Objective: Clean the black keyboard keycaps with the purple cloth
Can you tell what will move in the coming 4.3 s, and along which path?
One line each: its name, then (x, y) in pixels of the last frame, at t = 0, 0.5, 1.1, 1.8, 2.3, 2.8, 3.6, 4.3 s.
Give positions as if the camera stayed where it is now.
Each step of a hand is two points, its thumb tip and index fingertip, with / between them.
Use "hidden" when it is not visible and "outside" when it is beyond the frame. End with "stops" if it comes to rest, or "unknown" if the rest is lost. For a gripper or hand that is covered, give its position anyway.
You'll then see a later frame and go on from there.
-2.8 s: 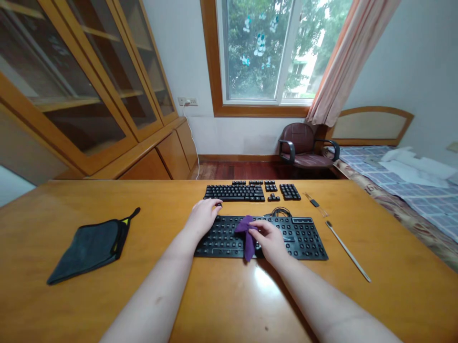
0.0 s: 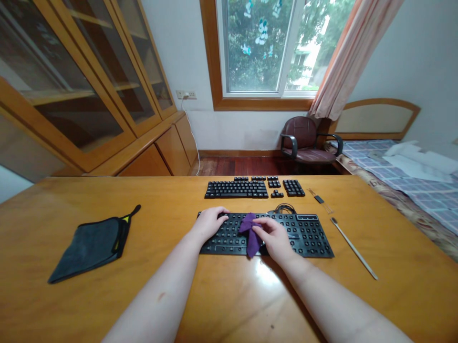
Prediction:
black keycap: (235, 179) (235, 179) (233, 173) (231, 167) (246, 212) (255, 218) stops
left hand: (227, 217)/(230, 213) (230, 202)/(231, 202) (236, 177)/(235, 178) (232, 168)/(231, 168) (245, 212)/(245, 209) (254, 220)/(254, 218) stops
right hand: (255, 227)/(253, 223) (253, 229)/(251, 224) (254, 228)/(252, 224) (254, 228)/(252, 223) (260, 220)/(260, 215) (259, 224)/(256, 216) stops

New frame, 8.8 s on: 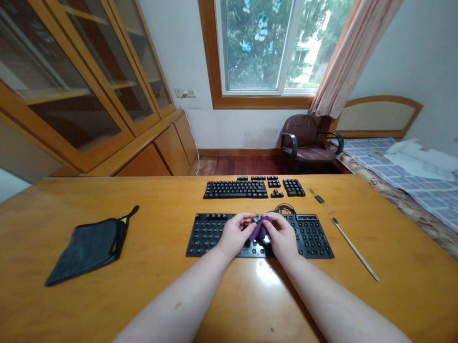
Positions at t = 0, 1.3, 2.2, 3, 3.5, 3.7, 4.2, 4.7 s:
purple cloth: (260, 231) (260, 231) (260, 244) (258, 241) (260, 243) (260, 242) (256, 238) (256, 238)
black keycap: (256, 219) (259, 221) hidden (257, 223) (259, 223) (256, 223) (235, 208) hidden
left hand: (255, 225)/(255, 217) (256, 228)/(259, 220) (253, 227)/(259, 215) (252, 223)/(261, 220) (255, 228)/(258, 221) (253, 226)/(256, 221) (234, 210)/(237, 206) (232, 211)/(236, 209)
right hand: (265, 221)/(263, 219) (264, 220)/(267, 217) (256, 228)/(256, 226) (259, 225)/(257, 220) (259, 225)/(259, 221) (259, 225)/(258, 223) (259, 224)/(259, 226) (260, 223)/(259, 226)

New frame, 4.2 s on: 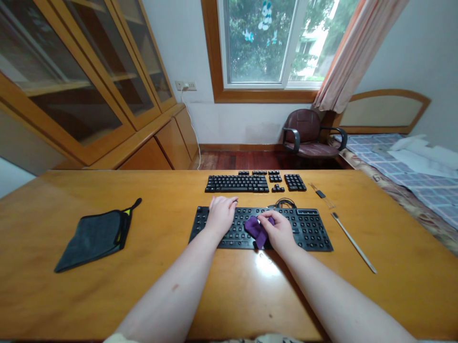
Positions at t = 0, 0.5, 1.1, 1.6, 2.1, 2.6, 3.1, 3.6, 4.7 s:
left hand: (235, 203)/(238, 200) (234, 204)/(237, 203) (234, 207)/(237, 204) (233, 207)/(236, 204) (233, 208)/(237, 205) (233, 210)/(237, 205) (236, 209)/(237, 207) (235, 210)/(238, 209) (212, 176)/(214, 178)

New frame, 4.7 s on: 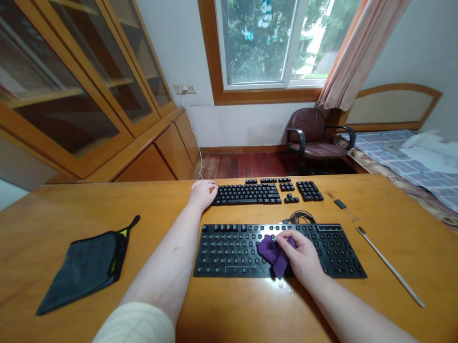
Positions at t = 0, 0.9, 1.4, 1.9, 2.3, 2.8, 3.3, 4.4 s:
left hand: (217, 187)/(219, 189) (220, 189)/(222, 186) (220, 189)/(221, 184) (220, 188)/(222, 188) (219, 188)/(222, 190) (220, 188)/(220, 182) (218, 188)/(219, 184) (219, 177)/(221, 175)

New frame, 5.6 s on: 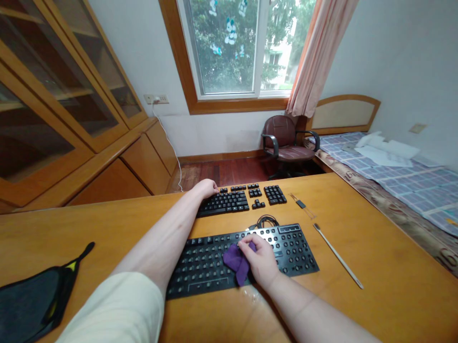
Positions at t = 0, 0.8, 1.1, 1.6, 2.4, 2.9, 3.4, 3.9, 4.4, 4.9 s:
purple cloth: (237, 261) (236, 255) (235, 256) (241, 249) (233, 269) (233, 268) (232, 268) (228, 273) (229, 275) (233, 276)
black keycap: (218, 191) (223, 251) (228, 254) (228, 252) (227, 252) (228, 254) (228, 254) (230, 252) (230, 255) (231, 256)
left hand: (218, 192)/(217, 193) (222, 250)/(225, 243) (226, 256)/(231, 249) (226, 255)/(228, 247) (226, 255)/(225, 252) (229, 258)/(225, 252) (229, 258)/(226, 253) (228, 257)/(228, 252) (229, 259)/(229, 254) (231, 260)/(228, 257)
right hand: (241, 243)/(240, 247) (240, 244)/(243, 232) (244, 241)/(242, 245) (247, 244)/(244, 235) (234, 257)/(233, 249) (235, 255)/(230, 247) (234, 258)/(229, 246) (234, 258)/(233, 255) (232, 261)/(228, 248) (235, 258)/(232, 254)

